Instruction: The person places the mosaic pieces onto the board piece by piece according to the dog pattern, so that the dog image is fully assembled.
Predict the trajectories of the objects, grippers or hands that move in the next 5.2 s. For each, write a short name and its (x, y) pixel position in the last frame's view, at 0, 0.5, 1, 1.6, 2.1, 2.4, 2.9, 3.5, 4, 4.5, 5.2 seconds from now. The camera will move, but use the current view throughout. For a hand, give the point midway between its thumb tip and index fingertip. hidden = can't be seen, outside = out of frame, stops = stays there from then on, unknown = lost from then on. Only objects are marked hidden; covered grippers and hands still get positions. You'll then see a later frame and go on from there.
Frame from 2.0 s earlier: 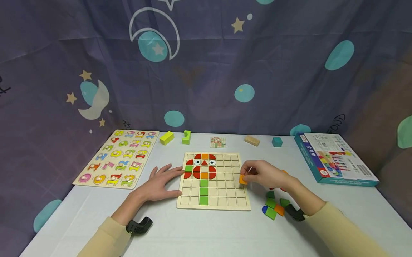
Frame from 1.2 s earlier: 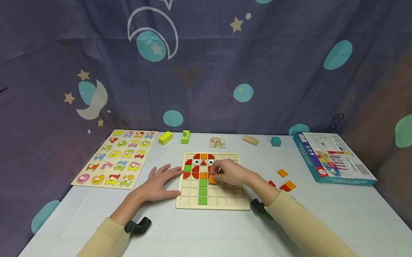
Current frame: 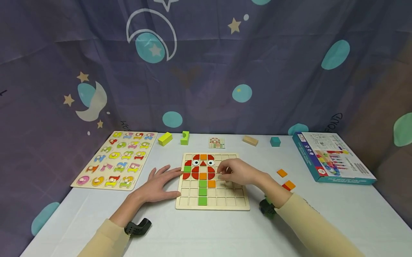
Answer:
orange square tile: (282, 173) (282, 173) (282, 173) (282, 173) (279, 172) (269, 171) (246, 172) (214, 185) (211, 191) stops
right hand: (225, 178) (258, 170) (284, 169) (286, 174) (284, 173) (274, 171) (251, 171) (220, 184) (216, 189) (217, 192) (226, 182)

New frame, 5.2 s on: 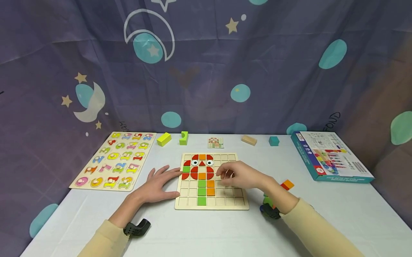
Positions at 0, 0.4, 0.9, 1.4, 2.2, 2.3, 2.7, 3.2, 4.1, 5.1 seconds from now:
orange square tile: (288, 184) (288, 184) (288, 184) (288, 184) (288, 181) (286, 179) (266, 175) (238, 175) (219, 184) (219, 184)
right hand: (225, 182) (249, 177) (282, 180) (292, 185) (293, 182) (291, 179) (271, 175) (243, 175) (225, 182) (236, 176)

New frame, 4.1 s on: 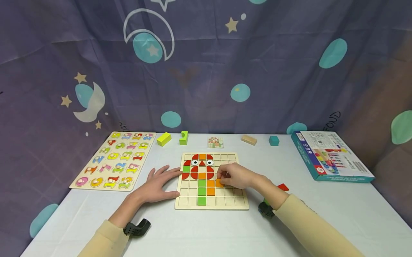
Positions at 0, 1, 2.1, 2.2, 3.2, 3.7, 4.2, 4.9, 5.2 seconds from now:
orange square tile: hidden hidden (276, 207) (277, 207) (276, 203) (255, 186) (230, 186) (220, 192) (220, 192)
right hand: (225, 182) (236, 176) (280, 206) (281, 207) (279, 203) (260, 184) (235, 186) (225, 190) (226, 190)

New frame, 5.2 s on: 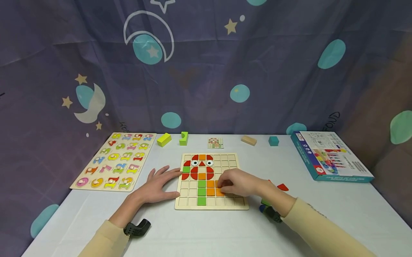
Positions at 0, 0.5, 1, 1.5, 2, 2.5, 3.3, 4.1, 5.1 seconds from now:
dark green quarter-circle tile: (267, 193) (267, 193) (267, 193) (268, 193) (267, 193) (267, 191) (243, 181) (228, 184) (227, 184)
right hand: (226, 190) (241, 185) (261, 184) (273, 193) (272, 196) (271, 192) (250, 182) (233, 183) (232, 185)

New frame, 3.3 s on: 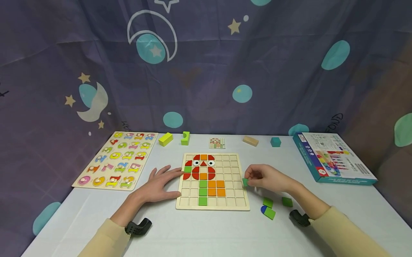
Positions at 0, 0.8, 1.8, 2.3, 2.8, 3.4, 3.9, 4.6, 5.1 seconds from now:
dark green quarter-circle tile: (245, 182) (230, 184) stops
light green square tile: (268, 202) (268, 202) (268, 202) (268, 202) (268, 202) (269, 203) (270, 202) (251, 189) (231, 190)
right hand: (252, 183) (235, 184) (234, 185) (243, 182) (261, 191) (272, 204) (275, 205) (255, 189) (236, 189)

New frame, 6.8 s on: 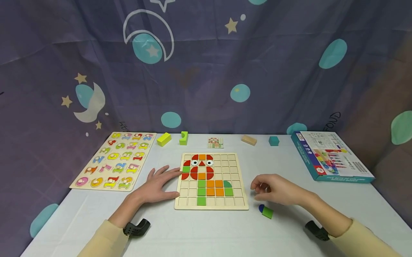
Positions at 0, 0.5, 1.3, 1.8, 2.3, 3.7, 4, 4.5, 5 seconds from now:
light green square tile: (267, 213) (267, 212) (268, 212) (267, 210) (244, 196) (230, 201) stops
right hand: (259, 196) (272, 211) (273, 215) (270, 209) (248, 195) (239, 196) (252, 183) (268, 178) (273, 183)

